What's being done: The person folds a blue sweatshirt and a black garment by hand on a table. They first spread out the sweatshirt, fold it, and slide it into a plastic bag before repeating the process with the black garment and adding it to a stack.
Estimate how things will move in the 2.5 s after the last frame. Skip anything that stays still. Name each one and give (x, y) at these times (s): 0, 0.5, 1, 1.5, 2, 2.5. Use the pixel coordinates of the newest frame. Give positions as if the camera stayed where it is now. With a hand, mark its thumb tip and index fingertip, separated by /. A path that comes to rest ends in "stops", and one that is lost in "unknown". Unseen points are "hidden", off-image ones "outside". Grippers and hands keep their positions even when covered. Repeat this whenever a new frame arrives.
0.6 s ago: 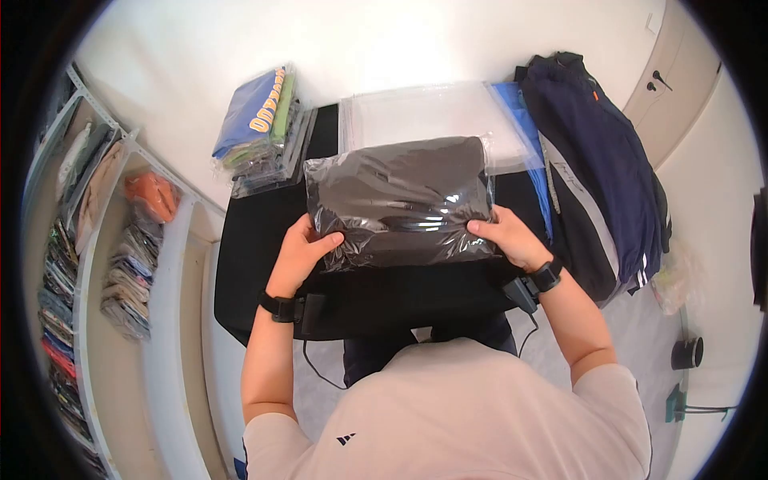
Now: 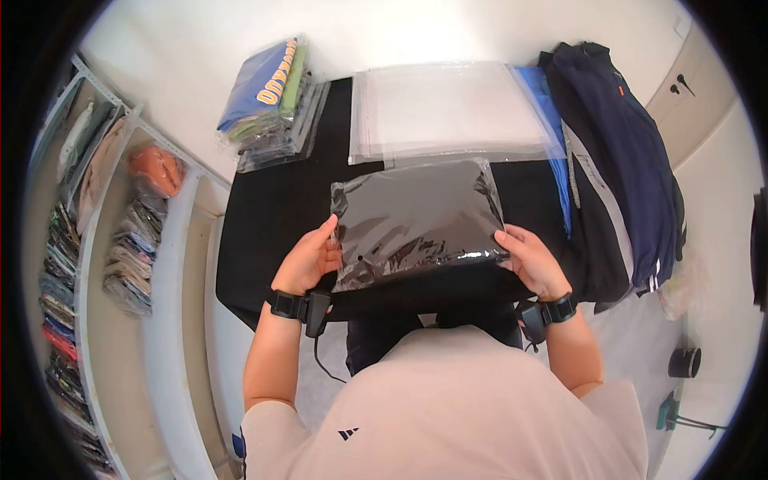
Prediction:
black garment in clear plastic bag: (416, 224) (408, 232) (273, 124) (252, 61) stops
left hand: (334, 216)/(349, 228) (356, 239)/(370, 232) (185, 185)/(205, 162) (226, 79)/(234, 80) (231, 70)/(247, 76) (237, 83)/(267, 116)
right hand: (498, 232)/(486, 231) (503, 228)/(494, 230) (529, 220)/(502, 212) (508, 241)/(507, 225) (511, 233)/(506, 222) (512, 237)/(507, 228)

